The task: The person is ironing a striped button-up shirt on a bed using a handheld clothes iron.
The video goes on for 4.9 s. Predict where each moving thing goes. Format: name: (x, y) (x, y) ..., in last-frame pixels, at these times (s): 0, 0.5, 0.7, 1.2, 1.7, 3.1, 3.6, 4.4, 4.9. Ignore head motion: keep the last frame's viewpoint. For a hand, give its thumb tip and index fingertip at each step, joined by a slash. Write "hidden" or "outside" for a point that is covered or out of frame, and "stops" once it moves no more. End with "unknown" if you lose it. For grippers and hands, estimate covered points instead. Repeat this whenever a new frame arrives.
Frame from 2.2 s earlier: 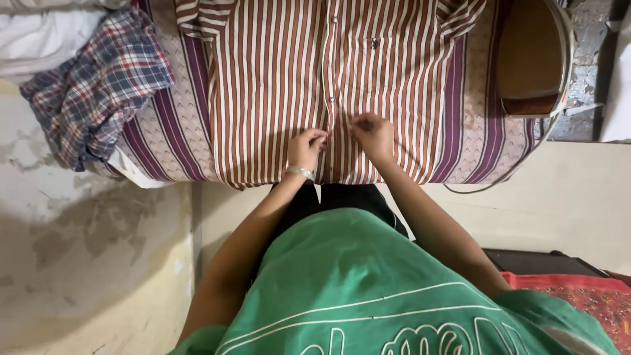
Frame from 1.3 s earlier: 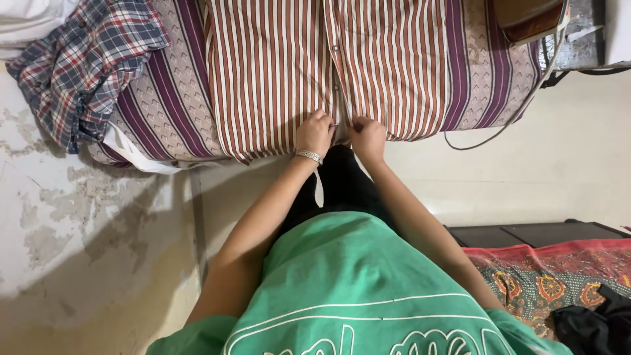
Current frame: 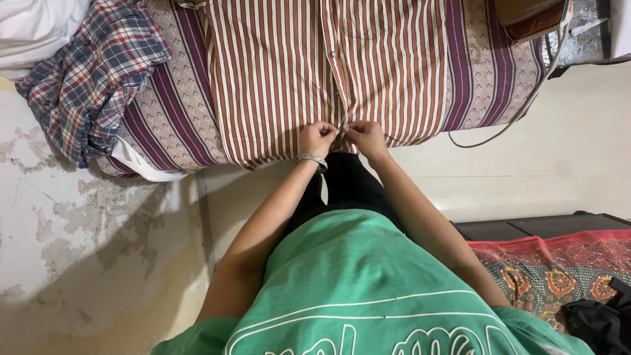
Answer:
red and white striped shirt: (331, 53) (333, 51) (333, 49) (329, 49) (326, 44) (437, 84) outside outside (310, 22)
left hand: (337, 131)/(334, 130) (340, 129)/(336, 127) (343, 126)/(337, 126) (335, 125)/(326, 118) (247, 122)/(217, 122) (318, 71)/(323, 36) outside (106, 113)/(121, 89) (187, 186)/(197, 166)
right hand: (347, 128)/(348, 130) (344, 132)/(348, 131) (343, 131)/(347, 129) (348, 123)/(346, 126) (435, 97)/(454, 98) (547, 226)/(538, 205) unknown

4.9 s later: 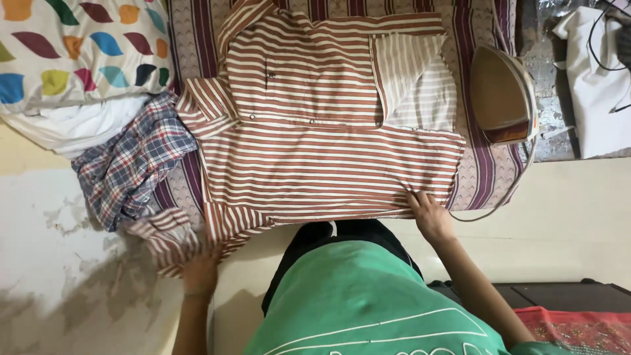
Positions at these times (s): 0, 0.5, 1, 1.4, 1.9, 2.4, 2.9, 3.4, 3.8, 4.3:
red and white striped shirt: (325, 123) (329, 129) (334, 147) (333, 152) (333, 110) (336, 120) (336, 130) (330, 130) (334, 127) (331, 132)
left hand: (210, 256)/(220, 237) (253, 45)/(218, 13) (271, 174)/(276, 175) (296, 109)/(272, 107) (271, 32)/(255, 21) (231, 77)/(203, 64) (211, 103)/(198, 88) (210, 104)/(188, 85) (189, 117)/(156, 106) (154, 105)/(159, 108)
right hand: (421, 209)/(410, 192) (401, 199)/(403, 175) (410, 162)/(413, 156) (425, 107)/(457, 92) (456, 39)/(461, 31) (439, 104)/(457, 100) (444, 107)/(446, 109) (469, 107)/(472, 104) (448, 128)/(470, 118) (408, 159)/(433, 138)

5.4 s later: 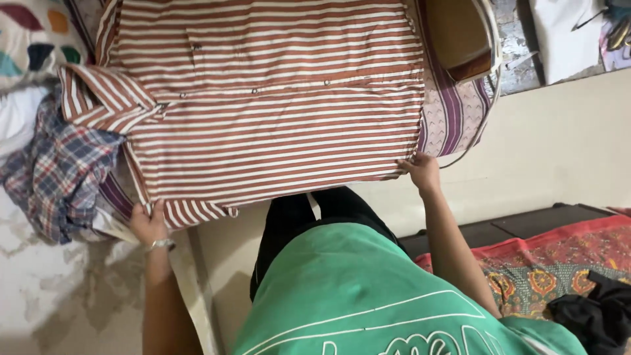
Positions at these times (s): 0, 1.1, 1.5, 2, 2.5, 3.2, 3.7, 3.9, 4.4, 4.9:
red and white striped shirt: (271, 94) (248, 50) (254, 61) (263, 45) (259, 30) (253, 32) (265, 46) (274, 40) (269, 34) (269, 34)
cream and orange clothes iron: (461, 32) (461, 32) (461, 32) (461, 32) (461, 32) (461, 32) (461, 32) (461, 32) (461, 32) (435, 42)
left hand: (164, 198)/(155, 205) (153, 41)/(124, 14) outside outside outside (273, 128)/(261, 95) (354, 119)/(349, 87) (373, 110)/(370, 80) (400, 106)/(391, 74) (371, 55)/(371, 34)
right hand: (397, 161)/(401, 159) (370, 61)/(389, 34) outside outside outside (424, 112)/(435, 117) (395, 140)/(410, 136) (394, 141)/(406, 137) (442, 116)/(450, 109) (453, 27)/(457, 26)

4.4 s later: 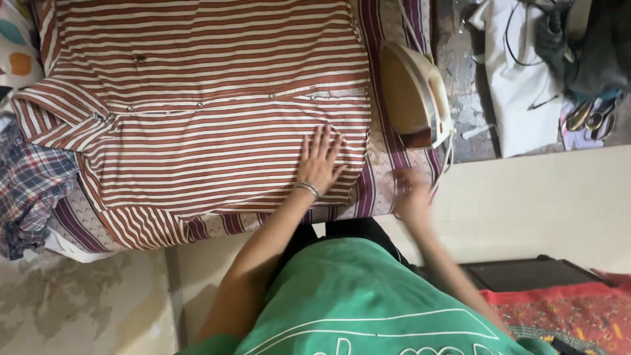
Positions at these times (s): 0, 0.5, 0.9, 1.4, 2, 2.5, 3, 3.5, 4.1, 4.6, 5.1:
red and white striped shirt: (212, 103) (212, 103) (212, 103) (212, 103) (212, 103) (212, 103) (212, 103) (212, 103) (232, 103) (238, 100) (247, 106)
cream and orange clothes iron: (414, 96) (396, 98) (381, 100) (341, 173) (315, 169) (345, 147) (371, 110) (336, 178) (318, 179) (313, 143) (292, 121)
left hand: (349, 164)/(343, 133) (324, 114)/(324, 95) (323, 101)/(322, 85) (276, 147)/(265, 120) (279, 163)/(275, 135) (279, 166)/(275, 136) (279, 167)/(277, 137) (280, 166)/(280, 136) (120, 169)/(88, 178) (104, 162)/(103, 170) (112, 169)/(113, 176)
right hand: (386, 179)/(395, 172) (411, 87)/(416, 85) (395, 96)/(403, 89) (349, 166)/(350, 173) (315, 158)/(323, 166) (349, 137)/(357, 148) (377, 99)/(385, 110) (335, 170)/(349, 175) (317, 169)/(332, 173) (309, 139)/(330, 136) (289, 135)/(313, 116)

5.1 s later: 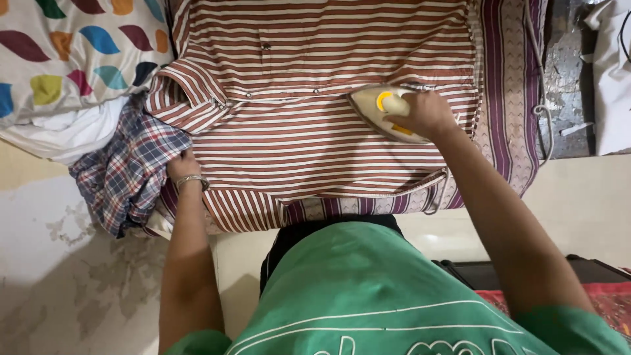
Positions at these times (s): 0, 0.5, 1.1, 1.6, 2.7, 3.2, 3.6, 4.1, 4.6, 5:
red and white striped shirt: (323, 91) (325, 105) (324, 119) (311, 97) (304, 79) (297, 79) (288, 79) (307, 84) stops
cream and orange clothes iron: (396, 111) (386, 132) (386, 132) (386, 132) (332, 116) (261, 110) (210, 113) (356, 148) (260, 163) (203, 159)
left hand: (188, 142)/(185, 149) (203, 164)/(192, 168) (201, 214)/(202, 218) (203, 216)/(195, 216) (162, 99)/(149, 101) (154, 94)/(141, 98) (161, 127)/(156, 129) (198, 158)/(195, 169) (186, 168)/(187, 171) (207, 193)/(199, 196)
right hand: (386, 124)/(408, 108) (413, 145)/(433, 126) (423, 207)/(416, 200) (423, 205)/(419, 195) (332, 140)/(348, 117) (260, 126)/(282, 107) (206, 127)/(227, 106) (354, 156)/(372, 139) (258, 176)/(280, 157) (200, 178)/(220, 155)

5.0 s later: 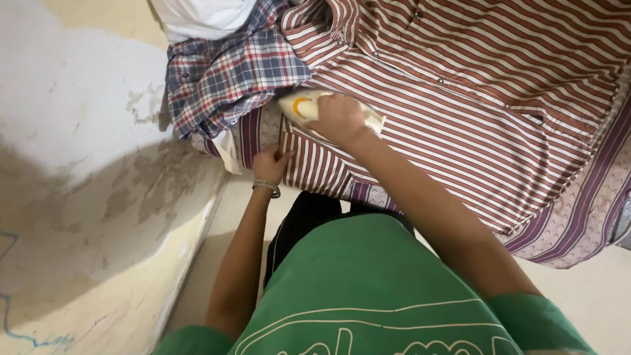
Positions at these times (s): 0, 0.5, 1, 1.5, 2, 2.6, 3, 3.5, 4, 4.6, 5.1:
red and white striped shirt: (449, 84) (453, 84) (452, 88) (452, 88) (452, 88) (452, 88) (452, 88) (437, 79) (445, 81) (447, 84) (446, 87)
cream and orange clothes iron: (329, 114) (398, 156) (317, 138) (454, 191) (449, 146) (405, 122) (428, 138) (431, 161) (492, 146) (466, 157) (455, 178)
left hand: (290, 147)/(279, 147) (285, 156)/(280, 162) (252, 149)/(258, 151) (365, 158)/(369, 132) (357, 174)/(360, 145) (369, 148)/(371, 133) (440, 145)/(428, 132) (443, 164)/(423, 155) (502, 156)/(477, 140) (475, 177)/(456, 156) (459, 204)/(443, 185)
right hand: (305, 131)/(330, 116) (369, 169)/(396, 157) (292, 156)/(316, 143) (437, 197)/(463, 189) (427, 147)/(458, 144) (383, 118)/(403, 113) (538, 165)/(545, 167) (606, 147)/(611, 157) (595, 174)/(596, 180) (526, 236)/(540, 239) (516, 240)/(533, 243)

